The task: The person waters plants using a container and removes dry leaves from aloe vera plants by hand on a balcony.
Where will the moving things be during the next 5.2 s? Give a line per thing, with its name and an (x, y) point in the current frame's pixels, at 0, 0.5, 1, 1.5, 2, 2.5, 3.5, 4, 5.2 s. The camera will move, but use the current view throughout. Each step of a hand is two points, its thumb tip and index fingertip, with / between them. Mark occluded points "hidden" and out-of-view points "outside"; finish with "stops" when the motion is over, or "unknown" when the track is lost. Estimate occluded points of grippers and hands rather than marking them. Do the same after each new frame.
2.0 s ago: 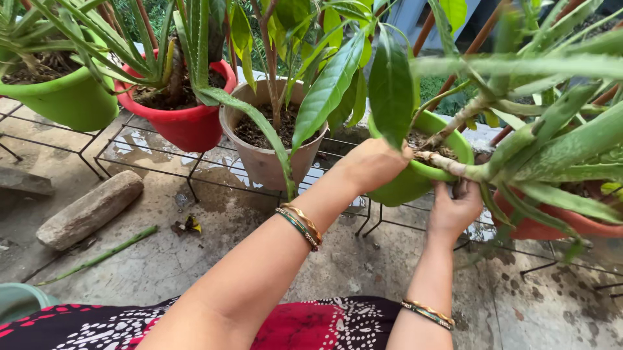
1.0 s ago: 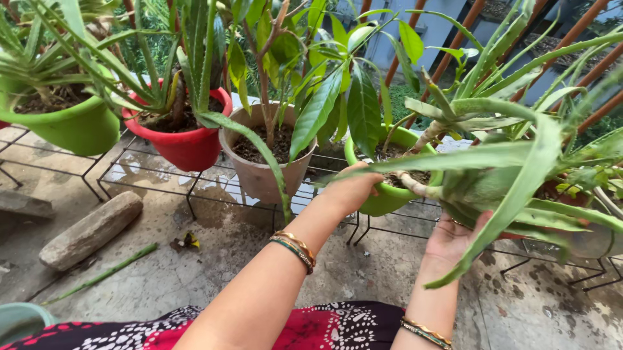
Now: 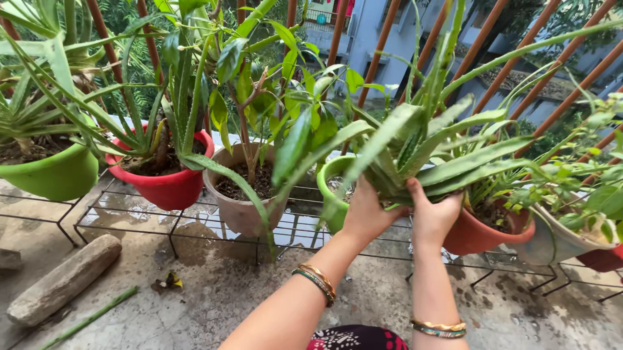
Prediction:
green pot with aloe vera plant: (350, 197) (362, 197) (361, 204) (358, 196) (365, 205) (379, 200) (376, 199) (383, 196) (388, 195)
left hand: (414, 211)/(383, 163) (426, 216)/(421, 189) (393, 203)/(390, 177) (369, 196)/(377, 184) (339, 160)/(343, 146) (336, 99)/(356, 111) (377, 100)/(370, 94) (367, 85)/(367, 92) (373, 90)/(371, 85)
right hand: (410, 178)/(444, 170) (448, 227)/(448, 200) (425, 192)/(419, 180) (402, 191)/(412, 189) (392, 201)/(412, 206) (399, 199)/(412, 211) (413, 192)/(409, 187) (407, 202)/(416, 191) (407, 208)/(430, 207)

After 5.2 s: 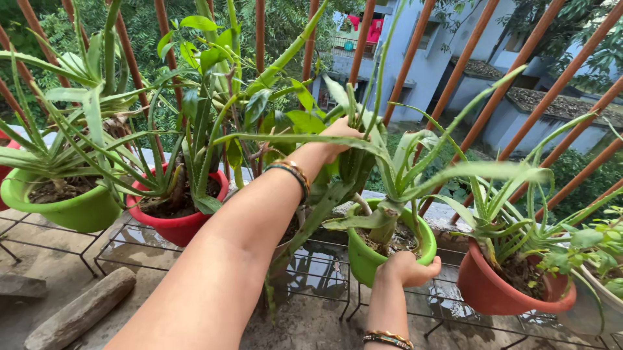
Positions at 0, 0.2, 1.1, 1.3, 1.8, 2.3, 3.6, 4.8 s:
left hand: (373, 136)/(372, 129) (375, 134)/(379, 120) (397, 117)/(394, 118) (377, 113)/(370, 118) (376, 113)/(355, 125) (367, 166)/(368, 154) (373, 257)/(363, 225) (378, 246)/(366, 241)
right hand: (410, 257)/(436, 257) (410, 256)/(434, 255) (406, 261)/(429, 269) (414, 258)/(434, 264) (416, 259)/(437, 262) (425, 259)/(442, 259) (423, 250)/(429, 245) (397, 242)/(395, 241)

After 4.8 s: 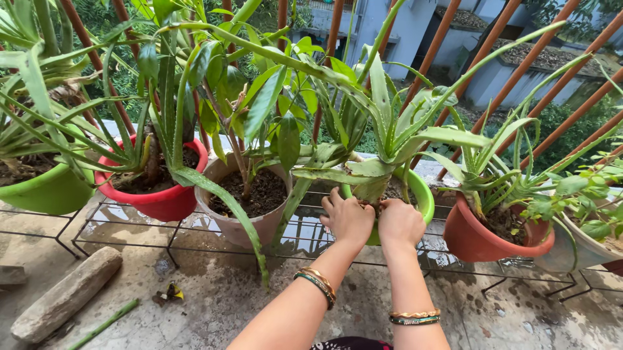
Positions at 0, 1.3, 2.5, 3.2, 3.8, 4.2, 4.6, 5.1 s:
left hand: (367, 210)/(356, 206) (374, 212)/(365, 210) (162, 298)/(163, 295) (168, 299)/(167, 294) (158, 294)/(158, 282) (166, 278)/(170, 273) (167, 268)/(170, 260) (213, 265)/(219, 247)
right hand: (387, 205)/(384, 204) (394, 214)/(395, 209) (291, 292)/(286, 289) (292, 294)/(289, 293) (294, 289)/(289, 288) (303, 289)/(301, 288) (358, 243)/(354, 241) (383, 212)/(389, 206)

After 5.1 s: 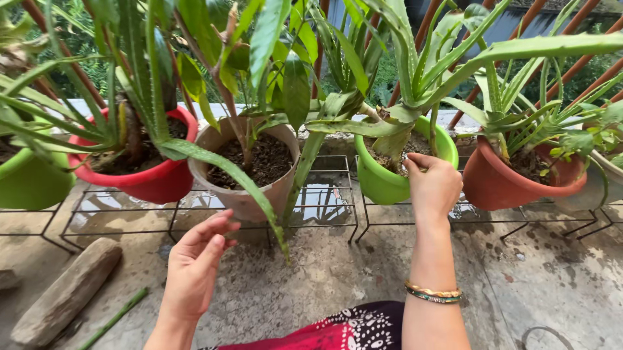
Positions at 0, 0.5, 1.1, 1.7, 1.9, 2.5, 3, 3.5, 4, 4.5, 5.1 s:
small pale scrap of dry leaf: hidden hidden hidden hidden hidden hidden (414, 165) (336, 199) (257, 254) hidden hidden
left hand: (221, 238)/(224, 217) (250, 228)/(243, 192) (248, 232)/(242, 194) (247, 232)/(242, 194) (246, 231)/(241, 195) (246, 231)/(241, 195) (243, 228)/(234, 189) (261, 238)/(258, 224) (247, 271)/(246, 263) (174, 282)/(166, 282) (154, 238)/(159, 231)
right hand: (407, 159)/(413, 152) (408, 157)/(409, 146) (406, 157)/(408, 149) (406, 156)/(408, 154) (406, 158)/(408, 156) (407, 163)/(406, 157) (417, 166)/(418, 160) (351, 204)/(345, 195) (293, 241)/(286, 229) (303, 230)/(297, 216) (416, 171)/(415, 165)

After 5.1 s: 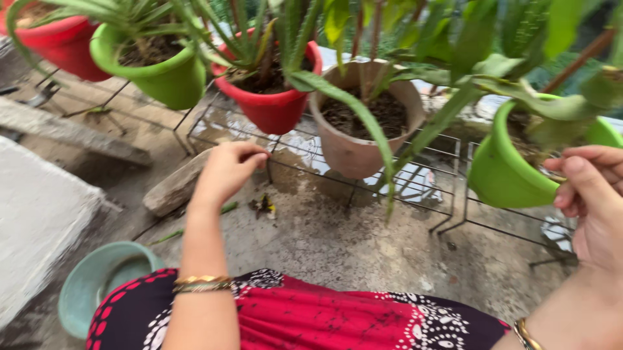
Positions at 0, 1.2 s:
left hand: (261, 158)/(265, 154) (361, 169)/(357, 120)
right hand: (572, 157)/(571, 151) (545, 139)/(559, 122)

